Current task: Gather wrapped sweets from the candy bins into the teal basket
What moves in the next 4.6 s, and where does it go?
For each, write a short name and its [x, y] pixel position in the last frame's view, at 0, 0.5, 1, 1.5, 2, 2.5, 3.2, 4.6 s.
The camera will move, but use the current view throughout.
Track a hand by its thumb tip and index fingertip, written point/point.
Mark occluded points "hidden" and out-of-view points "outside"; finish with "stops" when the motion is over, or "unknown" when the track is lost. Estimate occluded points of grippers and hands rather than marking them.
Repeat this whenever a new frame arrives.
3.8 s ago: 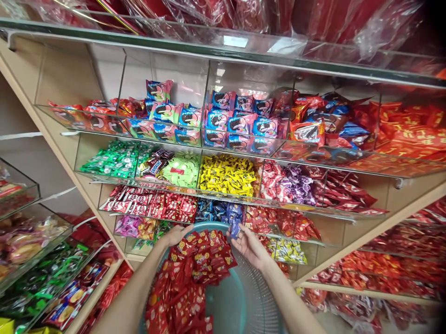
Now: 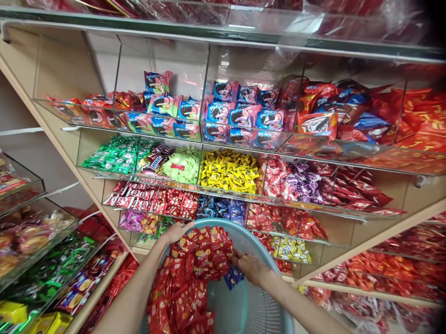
blue wrapped sweet: hidden hidden hidden hidden hidden [232, 211] [237, 221] [234, 264]
right hand: [247, 267]/[230, 260] [243, 262]/[231, 258] [239, 232]/[235, 228] [228, 214]/[226, 214] [231, 211]/[229, 213] [231, 210]/[230, 213] [237, 222]/[234, 222] [242, 264]/[235, 257]

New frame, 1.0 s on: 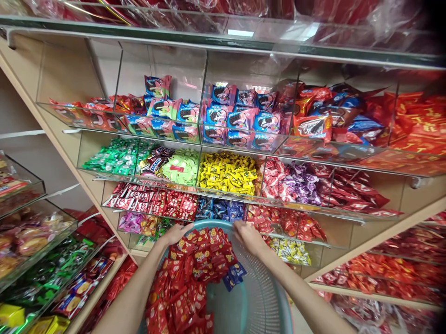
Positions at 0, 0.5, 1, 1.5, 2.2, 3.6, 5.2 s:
blue wrapped sweet: hidden hidden hidden [231, 212] [236, 222] [233, 266] [235, 294]
right hand: [238, 233]/[234, 230] [227, 215]/[225, 216] [230, 212]/[228, 215] [230, 211]/[229, 215] [235, 223]/[233, 224] [241, 265]/[234, 258] [235, 296]/[241, 295]

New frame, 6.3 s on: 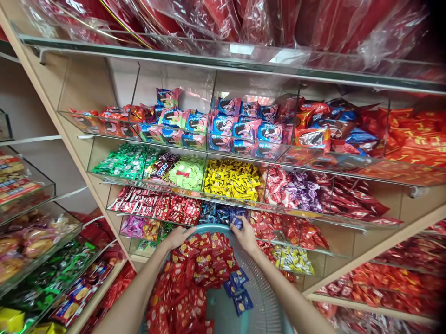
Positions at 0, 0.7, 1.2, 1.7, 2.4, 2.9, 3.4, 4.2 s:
blue wrapped sweet: [237, 223] [237, 282] hidden hidden hidden hidden hidden hidden
blue wrapped sweet: hidden hidden hidden hidden [231, 224] [242, 277] [244, 278] hidden
right hand: [232, 224]/[233, 219] [249, 287]/[235, 273] [247, 296]/[232, 278] [229, 219]/[228, 212] [239, 226]/[237, 230] [244, 264]/[246, 261] unknown

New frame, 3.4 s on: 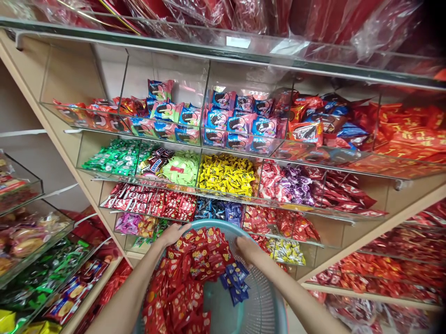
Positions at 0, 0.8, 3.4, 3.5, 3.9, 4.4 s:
blue wrapped sweet: hidden hidden hidden [230, 216] [230, 215] [226, 227]

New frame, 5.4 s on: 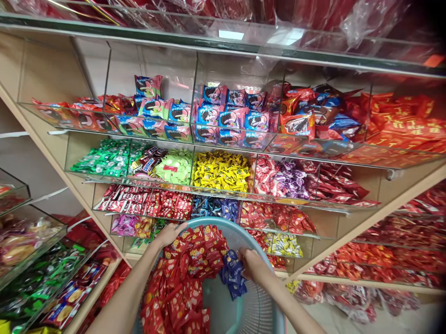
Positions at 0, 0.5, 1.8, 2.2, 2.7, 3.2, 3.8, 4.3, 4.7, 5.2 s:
blue wrapped sweet: [230, 251] [234, 264] hidden hidden hidden hidden hidden hidden hidden hidden
blue wrapped sweet: hidden hidden hidden [233, 218] [235, 257] [237, 263] hidden hidden hidden hidden
blue wrapped sweet: hidden hidden hidden hidden hidden hidden hidden hidden [232, 220] [236, 254]

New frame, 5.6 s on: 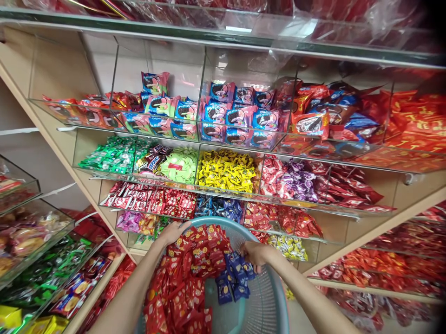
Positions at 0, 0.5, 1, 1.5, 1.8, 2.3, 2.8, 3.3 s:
blue wrapped sweet: hidden hidden hidden [229, 211] [228, 212] [231, 209] [224, 230] [223, 238]
right hand: [245, 263]/[245, 259] [232, 210]/[227, 201] [230, 209]/[229, 206] [226, 212]/[227, 209] [225, 212]/[226, 213] [227, 207]/[227, 207] [224, 221]/[222, 220] [224, 235]/[221, 231]

